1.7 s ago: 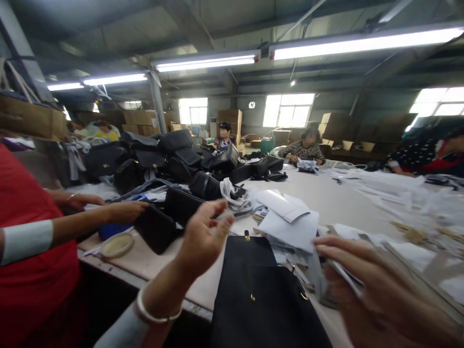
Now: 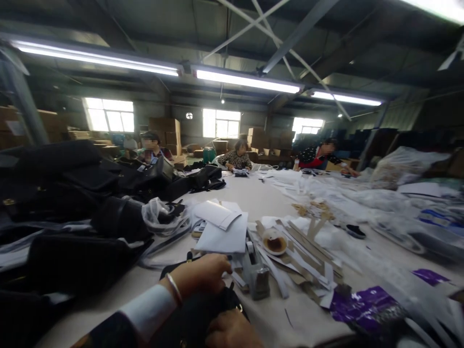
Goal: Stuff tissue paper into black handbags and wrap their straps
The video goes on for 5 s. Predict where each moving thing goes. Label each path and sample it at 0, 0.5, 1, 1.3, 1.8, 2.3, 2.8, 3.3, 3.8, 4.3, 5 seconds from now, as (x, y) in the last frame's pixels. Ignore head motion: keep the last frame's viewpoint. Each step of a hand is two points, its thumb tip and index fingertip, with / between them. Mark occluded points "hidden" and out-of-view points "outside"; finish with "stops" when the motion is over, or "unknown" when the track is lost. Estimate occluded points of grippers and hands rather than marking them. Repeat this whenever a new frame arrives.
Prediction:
white tissue paper sheet: (223, 237) (223, 237) (222, 233) (227, 229) (230, 233) (228, 233) (225, 230) (226, 230) stops
left hand: (221, 288)/(233, 279) (249, 254)/(245, 240) (241, 240)/(239, 241) (234, 240)/(234, 235) (230, 235)/(232, 231) (239, 253)/(240, 250) (235, 244)/(236, 248) (232, 245)/(234, 246) (231, 244)/(234, 245) (228, 243)/(232, 243) (234, 244)/(237, 245)

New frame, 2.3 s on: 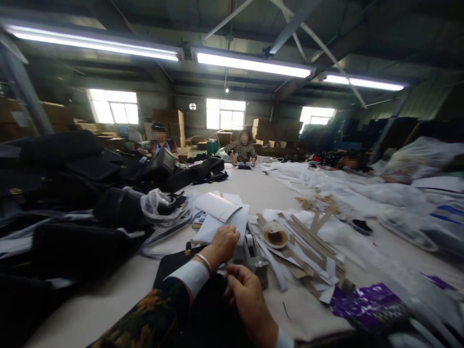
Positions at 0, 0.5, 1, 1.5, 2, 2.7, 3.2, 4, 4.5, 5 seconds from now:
white tissue paper sheet: (225, 225) (221, 222) (223, 222) (224, 221) (225, 222) (225, 219) (226, 226) (222, 240) (187, 306) outside
white tissue paper sheet: hidden hidden hidden hidden hidden hidden hidden (246, 231) (232, 249) (232, 249)
left hand: (236, 246)/(237, 243) (232, 236)/(233, 240) (229, 237)/(231, 238) (227, 237)/(231, 237) (225, 235)/(229, 236) (231, 237)/(234, 237) (227, 225)/(228, 228) (201, 243)/(204, 246) outside outside
right hand: (224, 274)/(223, 271) (227, 275)/(225, 273) (227, 278)/(226, 275) (229, 266)/(232, 252) unknown

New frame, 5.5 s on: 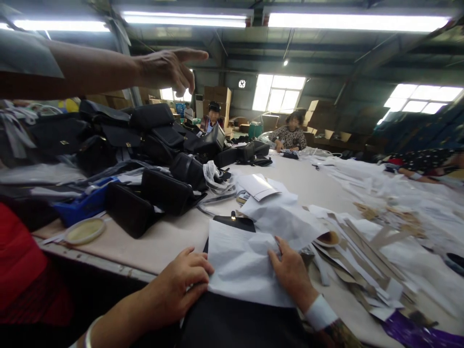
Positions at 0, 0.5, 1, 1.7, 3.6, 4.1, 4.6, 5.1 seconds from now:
white tissue paper sheet: (244, 263) (238, 263) (242, 264) (242, 264) (242, 264) (249, 263) (275, 216) (267, 204)
white tissue paper sheet: (291, 224) (291, 224) (291, 224) (291, 224) (284, 216) (273, 208) hidden hidden
left hand: (203, 285)/(207, 292) (210, 295)/(212, 292) (265, 267)/(265, 256) (255, 293)/(260, 256) (317, 237)/(317, 230) (257, 190)/(255, 194) unknown
right hand: (274, 248)/(277, 236) (228, 281)/(224, 255) unknown

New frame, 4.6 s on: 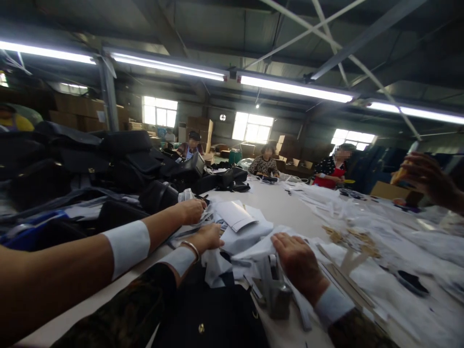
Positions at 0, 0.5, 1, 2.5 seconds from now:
white tissue paper sheet: (250, 253) (244, 237) (232, 234) (214, 291)
right hand: (280, 245)/(271, 240) (267, 238)/(258, 233) (257, 220)/(252, 218) (242, 269)/(243, 268)

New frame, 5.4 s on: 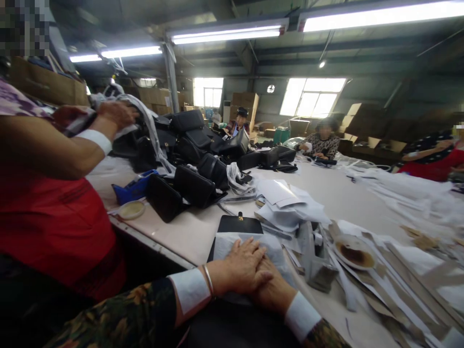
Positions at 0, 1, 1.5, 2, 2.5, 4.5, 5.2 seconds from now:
white foam roll: hidden hidden hidden hidden hidden (335, 258) (228, 231)
left hand: (274, 283)/(267, 251) (244, 316)/(258, 270) (251, 268)/(249, 250) unknown

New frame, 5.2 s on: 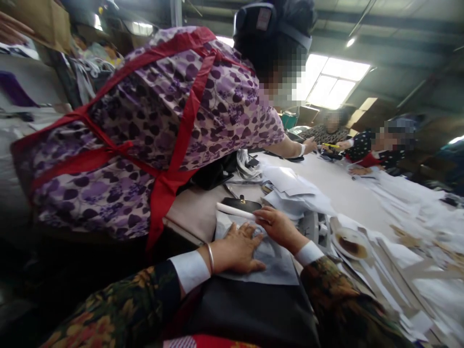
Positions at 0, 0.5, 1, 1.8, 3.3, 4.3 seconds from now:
white tissue paper sheet: (254, 251) (254, 251) (254, 251) (254, 251) (244, 268) (238, 268)
white foam roll: (239, 213) (236, 221) (241, 223) (243, 222) hidden hidden
left hand: (266, 269)/(263, 236) (260, 256)/(255, 234) (256, 251)/(248, 232) (257, 252)/(247, 233) (235, 253)/(240, 245) (230, 262)/(228, 253)
right hand: (258, 220)/(251, 217) (250, 227)/(244, 229) (282, 220)/(275, 216) (258, 226)/(253, 219) (254, 248)/(250, 247) (247, 251)/(244, 256)

